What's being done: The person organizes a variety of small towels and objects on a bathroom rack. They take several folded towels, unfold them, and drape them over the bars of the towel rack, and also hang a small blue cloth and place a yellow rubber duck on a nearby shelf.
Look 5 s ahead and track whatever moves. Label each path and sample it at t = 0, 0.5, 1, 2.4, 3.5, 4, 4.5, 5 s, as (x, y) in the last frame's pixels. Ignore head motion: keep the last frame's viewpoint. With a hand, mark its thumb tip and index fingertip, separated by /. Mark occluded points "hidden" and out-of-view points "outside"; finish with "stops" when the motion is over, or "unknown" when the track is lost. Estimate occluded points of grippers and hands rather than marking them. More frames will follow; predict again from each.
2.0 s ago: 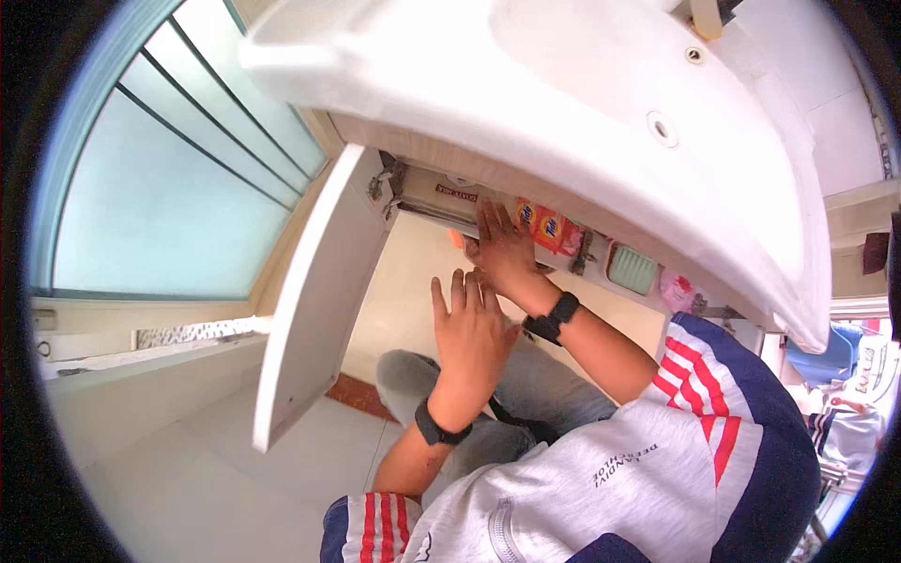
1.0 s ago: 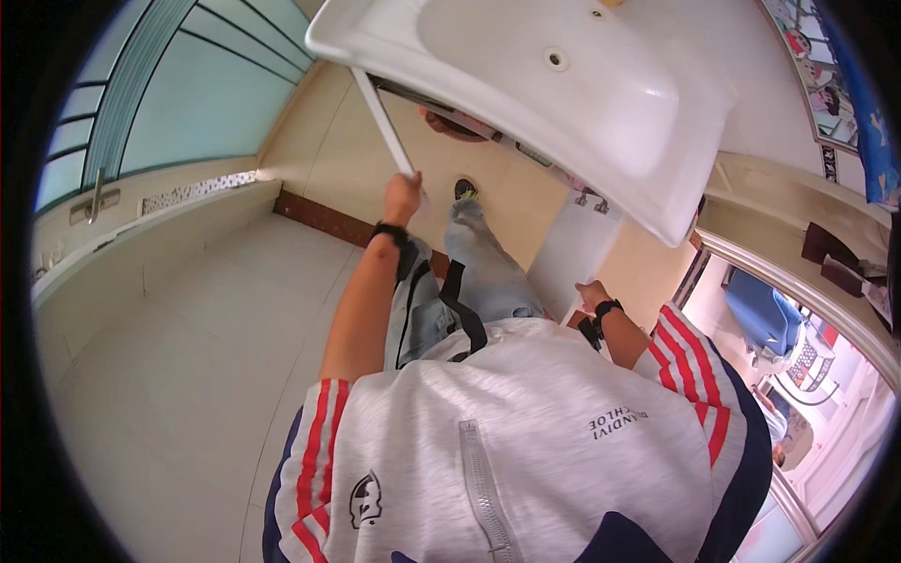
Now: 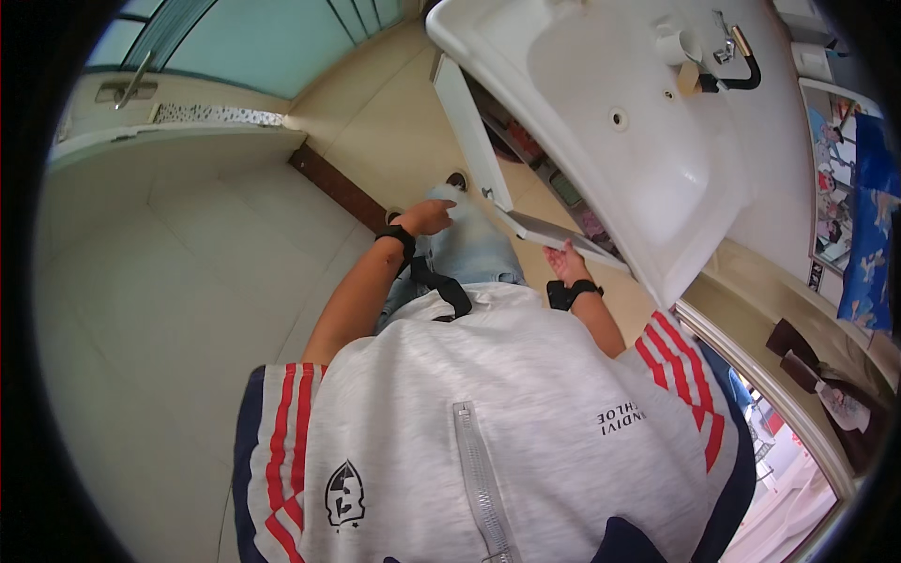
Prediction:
white cabinet door: (470, 134) (492, 169) hidden hidden hidden hidden hidden hidden
white cabinet door: (566, 242) (564, 213) hidden hidden hidden hidden hidden hidden
left hand: (448, 222)/(452, 206) (479, 204)/(489, 191) (355, 88)/(356, 92) outside outside outside outside outside
right hand: (568, 236)/(552, 242) (553, 236)/(545, 238) (491, 148)/(500, 164) (511, 18)/(531, 4) outside outside (623, 10)/(606, 14) (615, 3)/(593, 18)

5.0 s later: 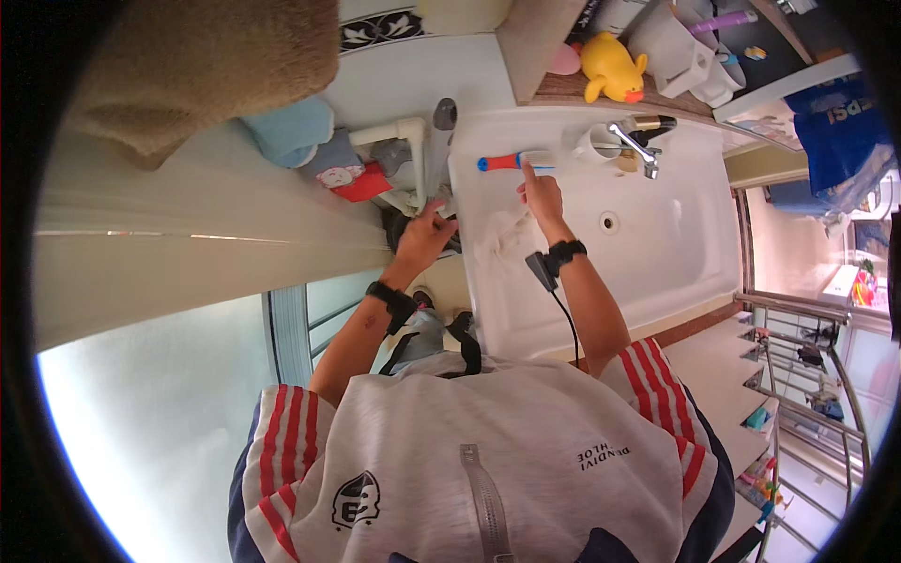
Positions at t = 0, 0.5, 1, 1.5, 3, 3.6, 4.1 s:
blue-gray cartoon cloth: (335, 160) (340, 158) (335, 204) (395, 241) (504, 229) (495, 198) (498, 197)
left hand: (455, 224)/(441, 201) (350, 165)/(341, 166) (364, 225)/(362, 216) (398, 241)/(397, 228) (461, 217)/(460, 206) (462, 224)/(467, 193) (380, 202)/(357, 182)
right hand: (518, 166)/(519, 191) (410, 203)/(425, 215) (356, 183)/(355, 185) (422, 250)/(416, 225) (515, 235)/(520, 202) (531, 203)/(540, 179) (446, 217)/(441, 206)

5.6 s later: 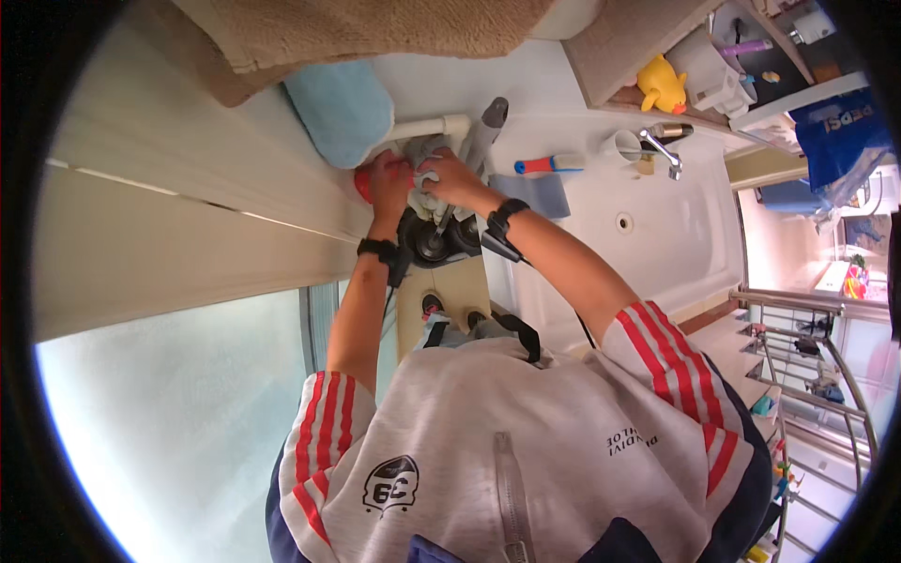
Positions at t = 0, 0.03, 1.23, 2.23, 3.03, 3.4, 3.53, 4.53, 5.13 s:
light blue hand towel: (341, 110) (341, 110) (405, 152) (340, 79) stops
brown towel: (359, 34) (359, 34) (359, 34) outside outside (463, 273) (497, 292) (571, 312) (571, 312)
left hand: (409, 167)/(394, 146) (411, 166)/(396, 147) (388, 150)/(332, 113) (153, 58)/(154, 1) (256, 36)/outside (403, 334)/(351, 251) (468, 288)/(445, 251) (486, 235)/(478, 226) unknown
right hand: (423, 191)/(420, 171) (426, 183)/(424, 165) (435, 183)/(461, 118) unknown

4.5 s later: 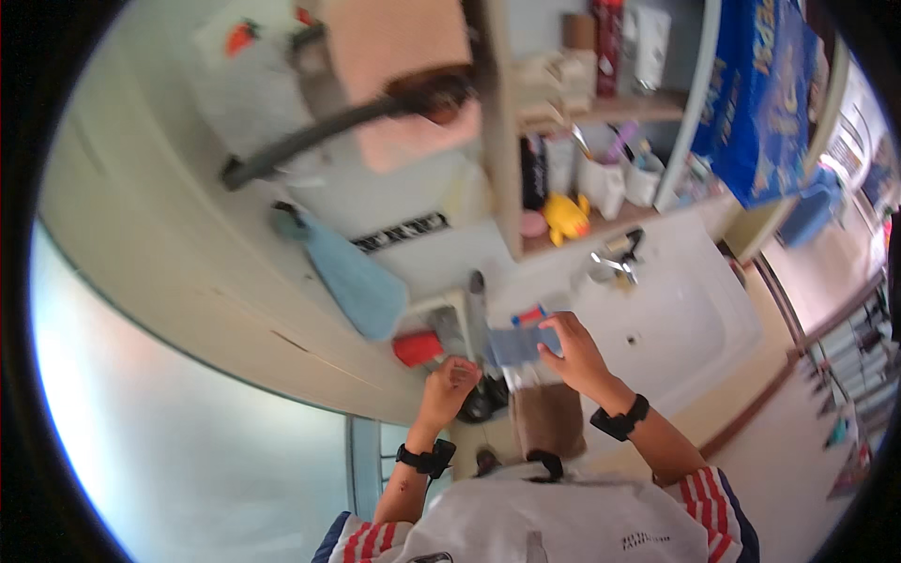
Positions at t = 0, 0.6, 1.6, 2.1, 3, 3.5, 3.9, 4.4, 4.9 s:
light gray towel: (260, 106) (246, 88) (553, 421) (577, 386) (526, 348) (526, 348) (526, 348) hidden hidden
pink towel: (401, 63) (401, 63) (401, 63) (401, 63) (401, 63) (381, 27) (420, 289) (519, 328) (505, 330)
left hand: (474, 375)/(468, 370) (248, 131)/(205, 122) (514, 431)/(513, 384) (521, 387)/(527, 362) (419, 255)/(407, 234) (349, 36)/(339, 30) (375, 268)/(303, 217) (507, 360)/(496, 318) (501, 373)/(498, 352)
right hand: (539, 346)/(544, 326) (262, 141)/(264, 127) (578, 423)/(581, 427) (608, 377)/(606, 374) (492, 295)/(477, 276) (410, 24)/(410, 6) (486, 252)/(492, 220) (558, 333)/(548, 328) (511, 343)/(502, 332)

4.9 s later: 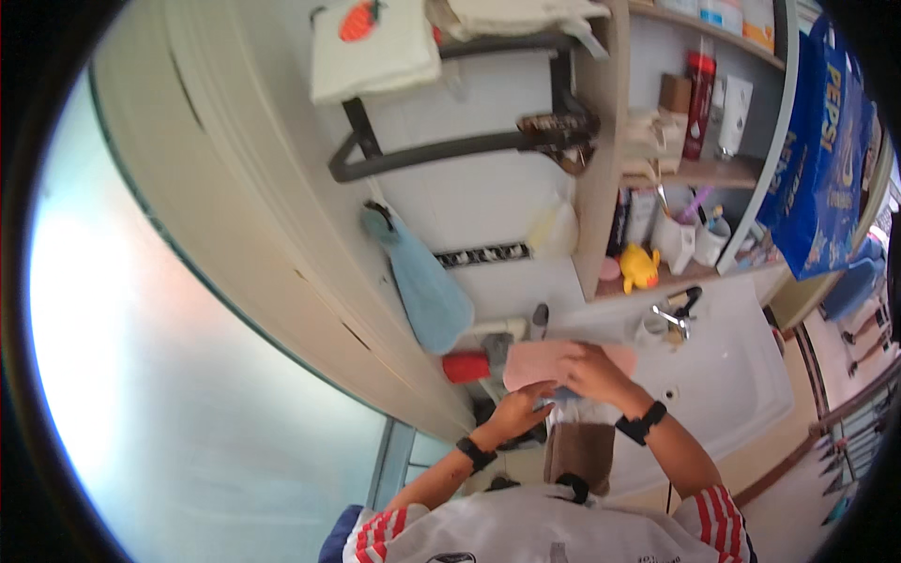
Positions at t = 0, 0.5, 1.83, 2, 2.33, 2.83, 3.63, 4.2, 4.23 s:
pink towel: (566, 363) (628, 369) stops
white strawberry towel: (373, 42) (373, 42) (549, 374) (568, 350) (566, 358) (574, 382) stops
cream cloth: (518, 17) (518, 17) (518, 17) (518, 17) (518, 17) (518, 17) outside (600, 319) (606, 337)
left hand: (551, 404)/(552, 383) (366, 111)/(315, 90) (559, 372)/(570, 346) (578, 362)/(586, 324) (552, 379)/(555, 349) (433, 111)/(423, 66) (538, 96)/(537, 11) (603, 426)/(646, 424) (604, 438)/(644, 440)
right hand: (567, 377)/(561, 365) (436, 120)/(423, 59) (571, 376)/(566, 364) (598, 357)/(593, 351) (597, 366)/(601, 351) (515, 113)/(500, 69) (588, 113)/(589, 63) (632, 389)/(649, 350) (631, 397)/(642, 357)

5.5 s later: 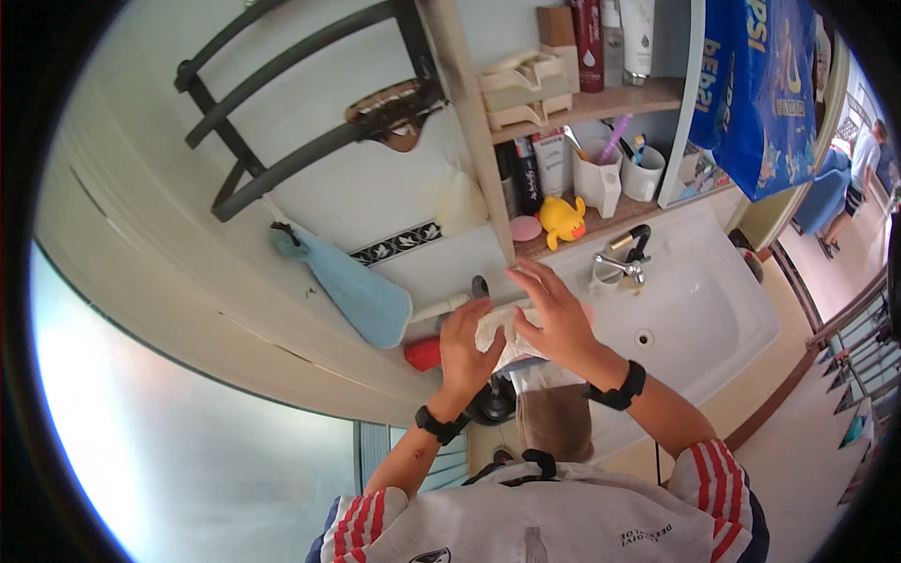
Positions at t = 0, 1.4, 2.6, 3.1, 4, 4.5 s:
brown hair claw clip: (391, 114) hidden (619, 426) (615, 419) (630, 369) (630, 369)
left hand: (500, 332)/(491, 306) (431, 262)/(407, 224) (606, 425)/(597, 424) (575, 392)/(570, 386) outside outside
right hand: (519, 312)/(512, 269) (504, 167)/(502, 134) (622, 420)/(621, 410) (616, 408)/(621, 413) outside outside

